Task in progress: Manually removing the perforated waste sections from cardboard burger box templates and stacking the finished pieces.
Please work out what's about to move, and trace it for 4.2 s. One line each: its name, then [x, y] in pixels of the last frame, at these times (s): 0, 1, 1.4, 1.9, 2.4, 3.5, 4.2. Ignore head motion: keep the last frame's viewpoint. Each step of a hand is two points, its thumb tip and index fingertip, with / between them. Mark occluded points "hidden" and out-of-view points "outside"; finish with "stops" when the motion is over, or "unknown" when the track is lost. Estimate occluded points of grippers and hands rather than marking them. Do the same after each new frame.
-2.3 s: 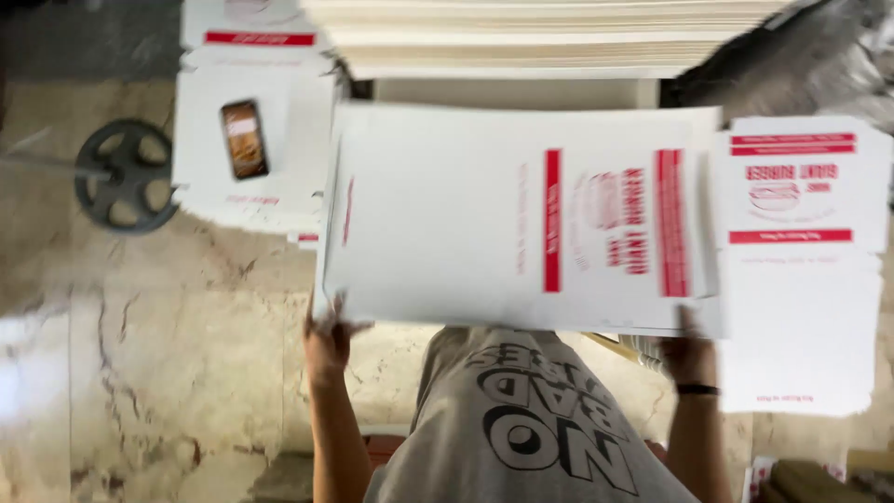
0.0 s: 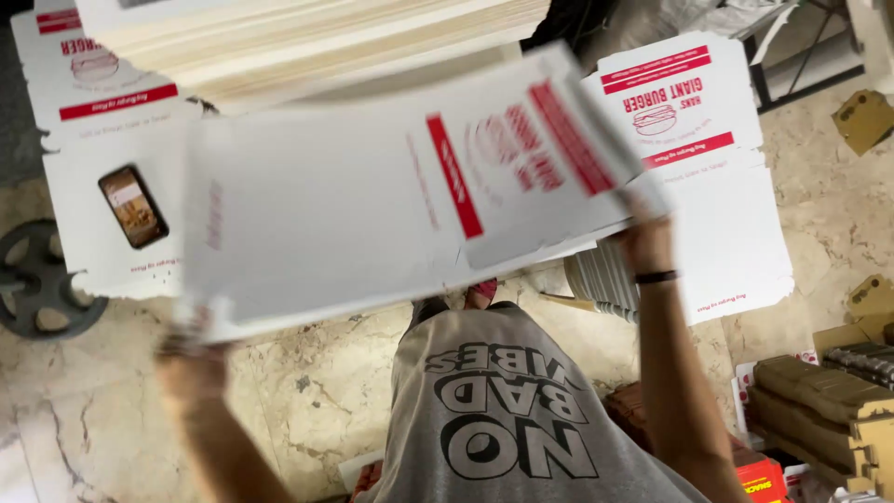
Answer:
bunch of white burger box templates: [412, 203] [433, 207] [473, 195] [488, 187] [489, 189] [510, 170] [448, 173]
left hand: [213, 323]/[181, 298] [575, 202]/[545, 184] [578, 179]/[565, 184] [579, 179]/[564, 184] [536, 181]/[525, 176] [394, 132]/[407, 119] [398, 143]/[419, 132]
right hand: [623, 198]/[621, 186] [560, 233]/[566, 257] [554, 250]/[572, 245] [601, 231]/[621, 196] [600, 213]/[600, 212] [626, 225]/[618, 235] [601, 242]/[592, 254]

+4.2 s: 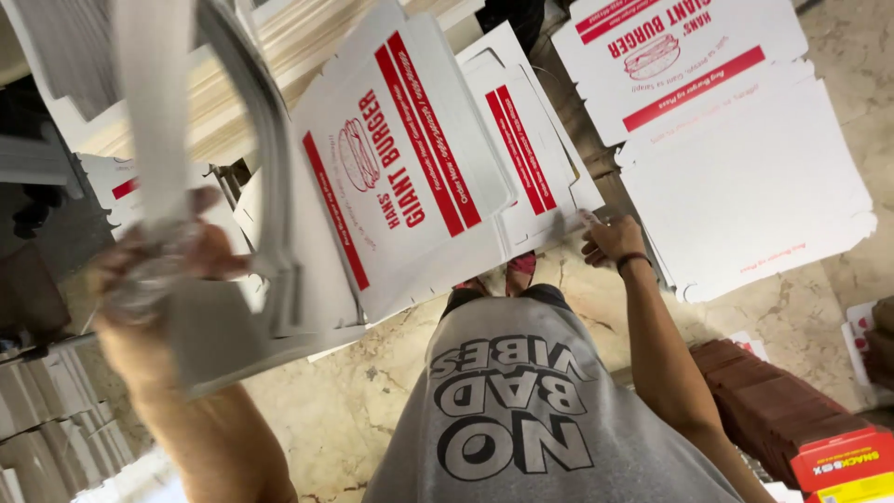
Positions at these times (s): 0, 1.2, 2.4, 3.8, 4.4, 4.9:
bunch of white burger box templates: [356, 217] [398, 248] [405, 229] [386, 227] stops
left hand: [190, 266]/[209, 249] [277, 345]/[284, 339] [310, 345]/[294, 343] [448, 130]/[430, 96] [466, 188]/[484, 147] [471, 188]/[489, 151]
right hand: [587, 225]/[581, 238] [556, 262]/[562, 263] [592, 241]/[583, 234] [554, 170]/[578, 191] [513, 102]/[535, 110] [479, 89]/[504, 108]

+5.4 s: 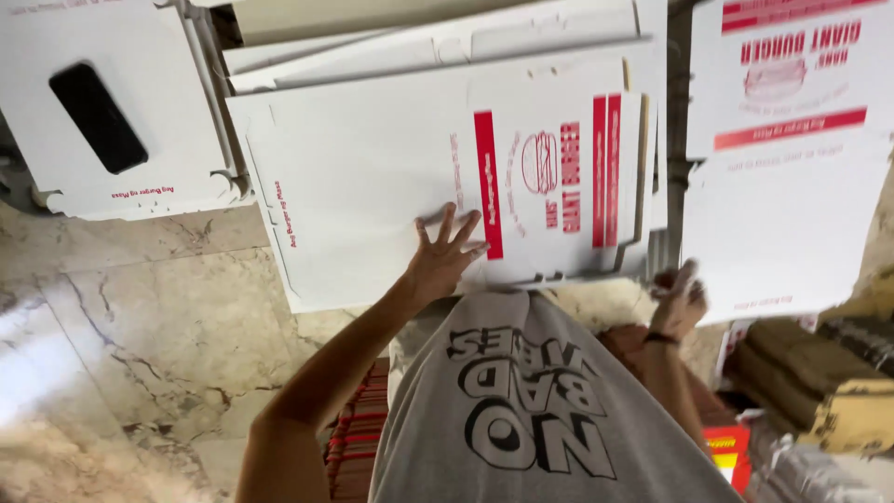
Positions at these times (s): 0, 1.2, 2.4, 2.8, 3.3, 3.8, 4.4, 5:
bunch of white burger box templates: [444, 182] [466, 176] [469, 197] [465, 213] [440, 232] [463, 202] [439, 244] [337, 108]
left hand: [454, 275]/[481, 247] [455, 256]/[511, 252] [387, 277]/[418, 237] [328, 304]/[364, 264] [309, 289]/[364, 261] [403, 166]/[411, 112] [446, 183]/[434, 172] outside
right hand: [685, 256]/[661, 267] [488, 269]/[494, 269] [469, 293]/[460, 299] [351, 325]/[362, 320] [319, 315]/[315, 339] [395, 298]/[395, 293] [364, 321]/[366, 310] [491, 353]/[500, 334]

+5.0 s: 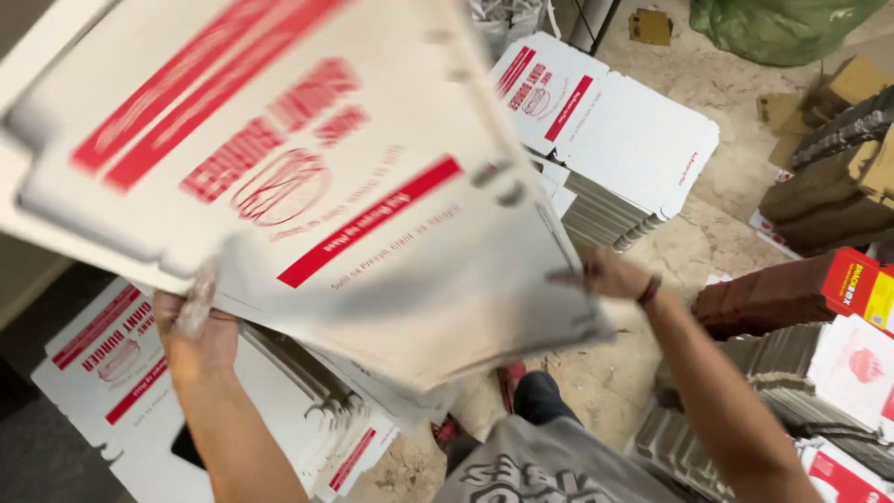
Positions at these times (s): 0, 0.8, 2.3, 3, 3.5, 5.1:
bunch of white burger box templates: [349, 189] [454, 263] [444, 282] [437, 281] [439, 279] [448, 252]
left hand: [199, 282]/[192, 261] [466, 372]/[454, 376] [514, 215]/[499, 196] [523, 221]/[511, 196] [539, 217]/[538, 191] [553, 228]/[537, 184]
right hand: [554, 279]/[551, 274] [465, 153]/[442, 140] [522, 156]/[528, 157] [526, 172]/[536, 173] [566, 189]/[569, 186] [570, 196]/[593, 219]

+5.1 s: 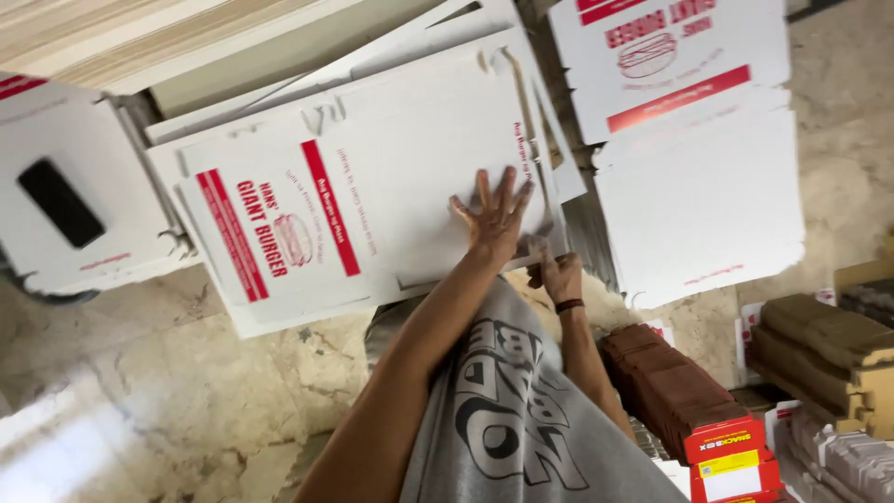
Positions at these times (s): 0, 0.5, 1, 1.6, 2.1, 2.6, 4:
bunch of white burger box templates: [363, 193] [366, 192] [396, 182] [405, 201] [397, 195] [381, 205] [400, 181]
white cardboard waste border: hidden hidden hidden hidden hidden [351, 218] [284, 212]
left hand: [499, 241]/[526, 182] [475, 221]/[495, 189] [376, 281]/[395, 229] [371, 266]/[400, 220] [273, 263]/[245, 250] [236, 314]/[242, 308] outside
right hand: [533, 235]/[531, 277] [539, 264]/[539, 279] [396, 281]/[393, 299] [392, 290]/[388, 294] [398, 298]/[397, 311] [538, 160]/[556, 156] [595, 49]/[598, 25]

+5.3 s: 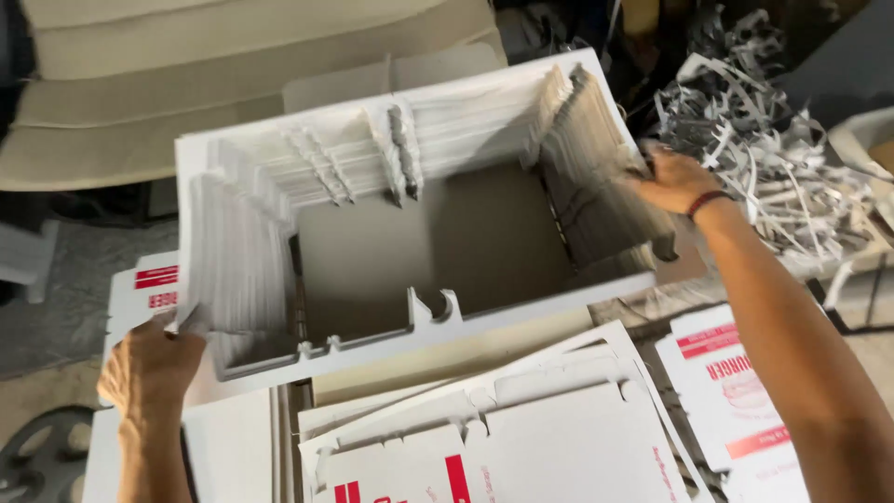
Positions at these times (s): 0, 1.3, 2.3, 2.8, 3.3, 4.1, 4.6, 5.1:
bunch of white burger box templates: [496, 461] [514, 485] outside outside outside [790, 450] [832, 459] [827, 454]
left hand: [202, 311]/[163, 305] outside outside outside outside [672, 351]/[706, 310] [718, 355]/[751, 323] [690, 345]/[720, 302]
right hand: [620, 171]/[653, 154] [647, 444]/[664, 428] outside outside outside outside outside outside

